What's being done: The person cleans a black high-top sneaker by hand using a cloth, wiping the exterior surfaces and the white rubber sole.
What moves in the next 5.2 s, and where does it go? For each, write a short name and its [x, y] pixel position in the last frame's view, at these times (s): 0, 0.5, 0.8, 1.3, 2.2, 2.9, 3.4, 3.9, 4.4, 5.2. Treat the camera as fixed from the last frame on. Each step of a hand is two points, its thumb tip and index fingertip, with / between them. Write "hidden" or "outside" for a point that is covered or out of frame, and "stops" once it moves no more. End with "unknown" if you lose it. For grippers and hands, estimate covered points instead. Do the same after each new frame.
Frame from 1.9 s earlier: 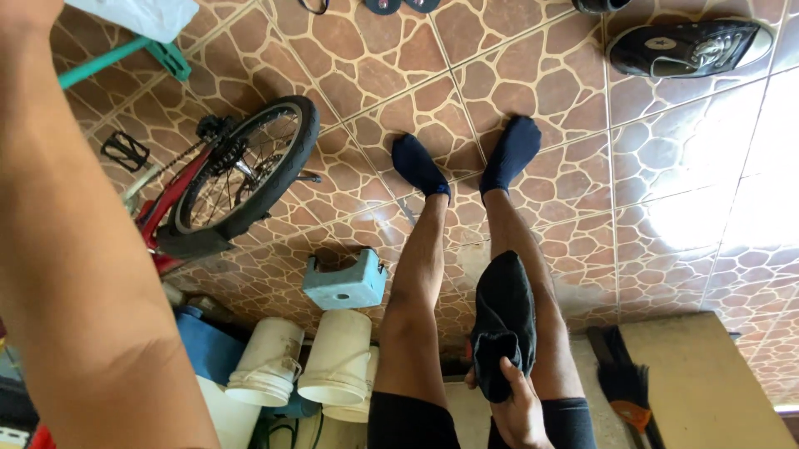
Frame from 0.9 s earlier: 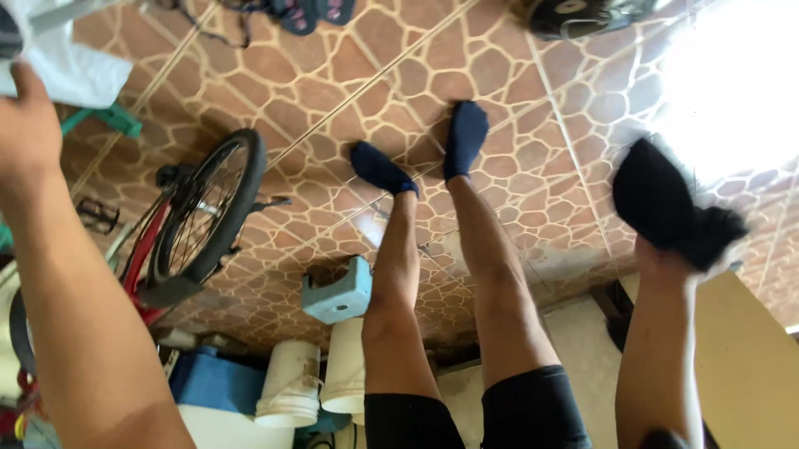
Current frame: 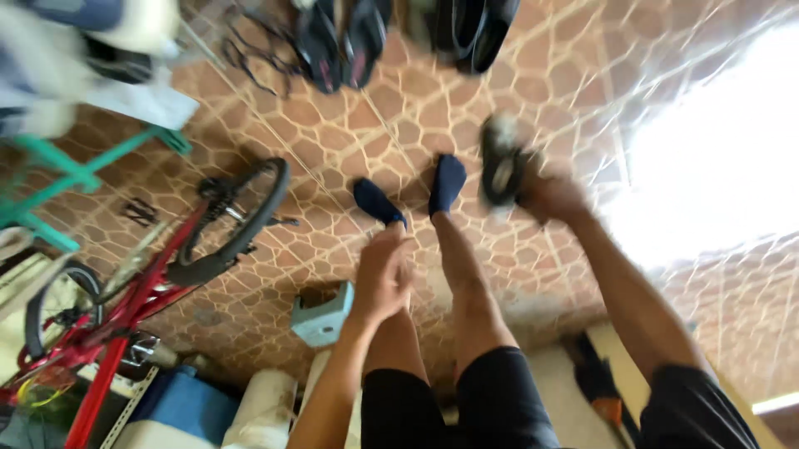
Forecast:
black high-top sneaker: [502, 160] outside [485, 435] [330, 321] [434, 388] [467, 389] [504, 396] [484, 392] [441, 406] [312, 332]
black cloth: [529, 181] outside outside outside outside outside outside outside outside outside
left hand: [417, 274]/[414, 237] outside outside outside outside outside outside outside outside outside
right hand: [520, 201]/[516, 180] outside outside outside outside outside outside outside outside outside

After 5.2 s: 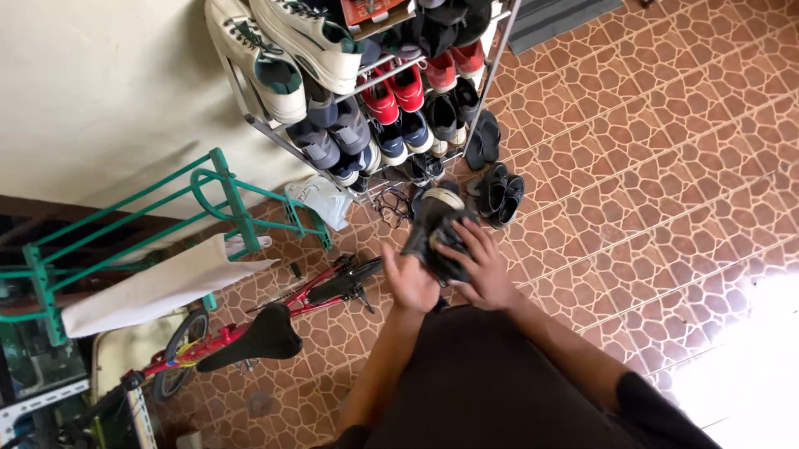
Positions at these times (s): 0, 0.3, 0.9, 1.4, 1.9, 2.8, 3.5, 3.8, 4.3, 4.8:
black high-top sneaker: [433, 222] [438, 206] [471, 170] [484, 158] [494, 162] [485, 215] [415, 204] [426, 234] [409, 269] [415, 277]
black cloth: [451, 247] [459, 220] [486, 182] [508, 176] [505, 162] [526, 199] [472, 186] [395, 274] [438, 268] [431, 271]
left hand: [382, 245]/[431, 222] [398, 228]/[438, 205] [429, 195]/[463, 164] [435, 177]/[473, 146] [455, 187]/[482, 162] [458, 234]/[451, 196] [397, 231]/[400, 209] [376, 272]/[407, 240] [369, 312]/[401, 271] [373, 308]/[406, 271]
right hand: [456, 277]/[446, 242] [462, 245]/[459, 205] [503, 218]/[487, 190] [510, 211]/[498, 179] [505, 197]/[491, 168] [515, 201]/[490, 213] [487, 184]/[475, 167] [418, 292]/[397, 282] [455, 295]/[442, 267] [441, 311]/[432, 283]

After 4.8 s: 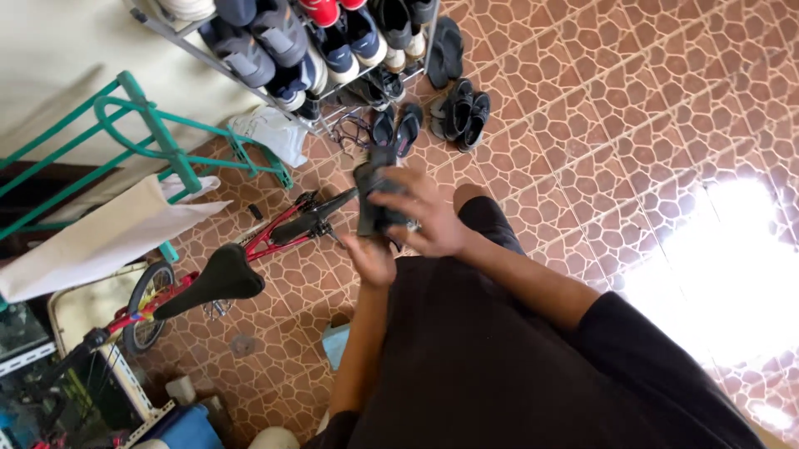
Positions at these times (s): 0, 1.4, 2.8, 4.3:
black high-top sneaker: [375, 200] [465, 69] [458, 63] [374, 166]
black cloth: [387, 187] [445, 68] [503, 82] [416, 175]
left hand: [332, 236]/[366, 195] [443, 127]/[436, 105] [444, 106]/[431, 80] [295, 211]/[367, 155]
right hand: [403, 229]/[389, 200] [470, 108]/[450, 92] [493, 50]/[458, 53] [424, 191]/[406, 171]

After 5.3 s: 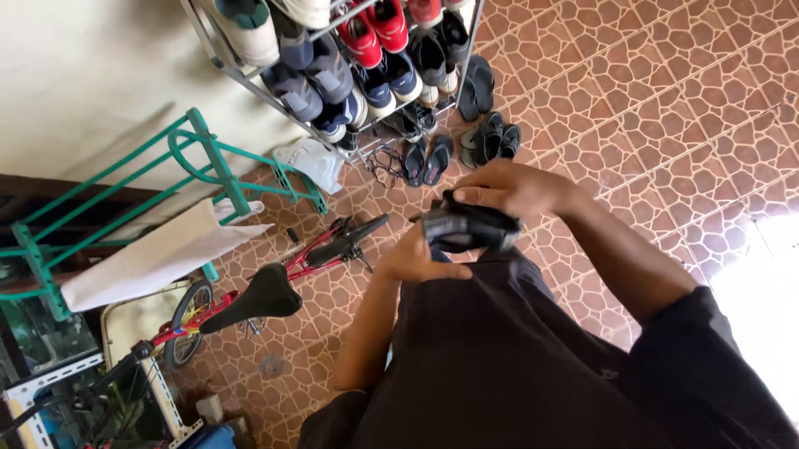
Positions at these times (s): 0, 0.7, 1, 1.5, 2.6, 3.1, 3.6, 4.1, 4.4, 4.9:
black high-top sneaker: [459, 232] [480, 164] [499, 98] [533, 49] [509, 73] [468, 121] [423, 159] [396, 190] [363, 183] [397, 188]
black cloth: [481, 212] [500, 177] [507, 165] [564, 93] [511, 90] [519, 117] [403, 188] [431, 190] [435, 202] [443, 210]
left hand: [461, 272]/[462, 214] [443, 177]/[442, 140] [466, 126]/[461, 93] [517, 125]/[507, 49] [446, 143]/[474, 92] [388, 170]/[452, 110] [348, 232]/[414, 173] [316, 241]/[390, 182] [281, 231]/[338, 165] [320, 214]/[387, 171]
right hand: [459, 194]/[455, 202] [510, 167]/[483, 168] [535, 139]/[509, 142] [549, 102]/[544, 97] [538, 133]/[527, 96] [508, 147]/[503, 125] [421, 206]/[400, 193] [426, 222]/[416, 205] [442, 220]/[436, 200] [435, 233]/[435, 205]

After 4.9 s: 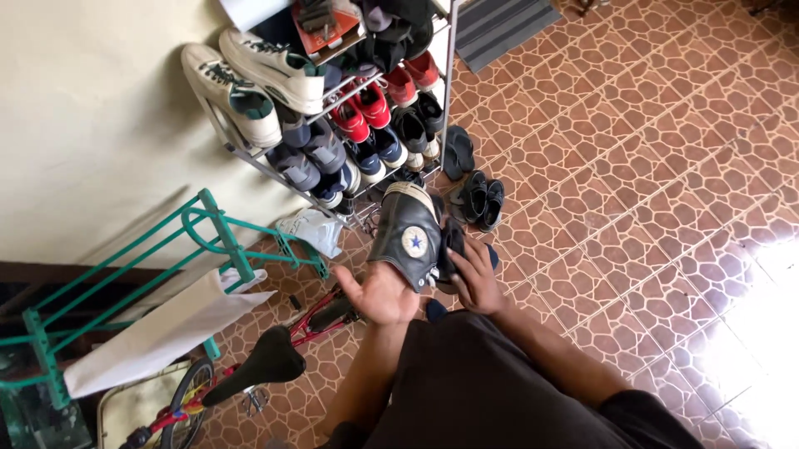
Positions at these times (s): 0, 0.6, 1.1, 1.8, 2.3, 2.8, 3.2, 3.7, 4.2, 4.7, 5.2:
black high-top sneaker: [407, 234] [442, 225] [472, 241] [561, 284] [604, 314] [644, 325] [633, 318] [612, 298] [618, 291] [632, 299] [593, 335]
black cloth: [451, 249] [430, 216] [474, 253] [602, 279] [627, 327] [653, 343] [688, 333] [677, 308] [664, 311] [653, 321] [657, 353]
left hand: [341, 267]/[396, 221] [373, 265]/[434, 236] [400, 256]/[458, 247] [523, 260]/[567, 277] [567, 278]/[611, 312] [610, 288]/[648, 327] [603, 287]/[638, 322] [575, 260]/[615, 290] [569, 250]/[618, 284] [567, 255]/[615, 289] [574, 298]/[604, 306]
right hand: [447, 272]/[443, 246] [436, 284]/[423, 234] [456, 317]/[456, 258] [556, 317]/[581, 270] [571, 353]/[619, 318] [586, 362]/[644, 332] [613, 349]/[660, 320] [585, 344]/[612, 302] [589, 346]/[644, 307] [572, 355]/[621, 309] [639, 338]/[639, 298]

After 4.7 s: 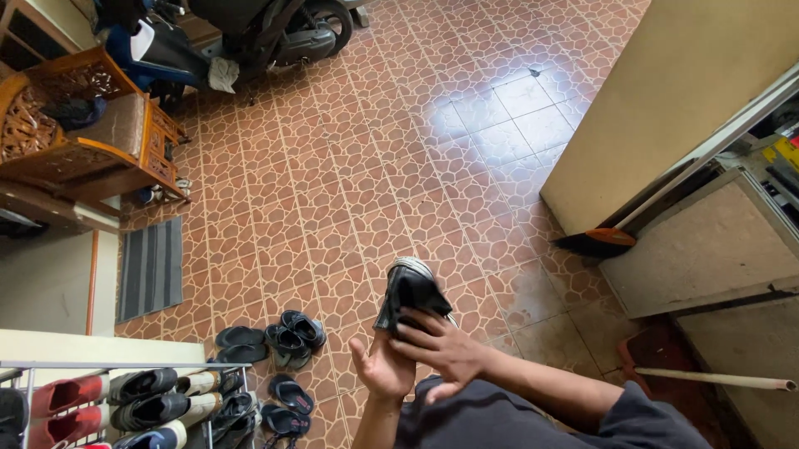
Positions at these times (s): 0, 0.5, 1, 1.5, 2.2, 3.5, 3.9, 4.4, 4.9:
black high-top sneaker: [407, 297] [425, 342] [406, 354] [398, 373] [408, 384] [317, 383] [233, 411] [252, 415] [205, 365]
black cloth: [418, 299] [436, 316] [439, 318] [417, 344] [434, 328] [330, 341] [260, 410] [199, 404] [179, 368]
left hand: [348, 339]/[399, 303] [381, 354]/[411, 315] [365, 373]/[381, 326] [392, 376]/[392, 356] [388, 396]/[390, 374] [306, 388]/[319, 368] outside/[239, 416] [204, 441]/[218, 406] [182, 410]/[187, 373]
right hand: [427, 379]/[403, 318] [413, 332]/[394, 304] [401, 311]/[393, 312] [428, 363]/[404, 325] [434, 340]/[420, 324] [347, 359]/[327, 341] [276, 415]/[248, 414] [233, 411]/[197, 414] [207, 371]/[179, 371]

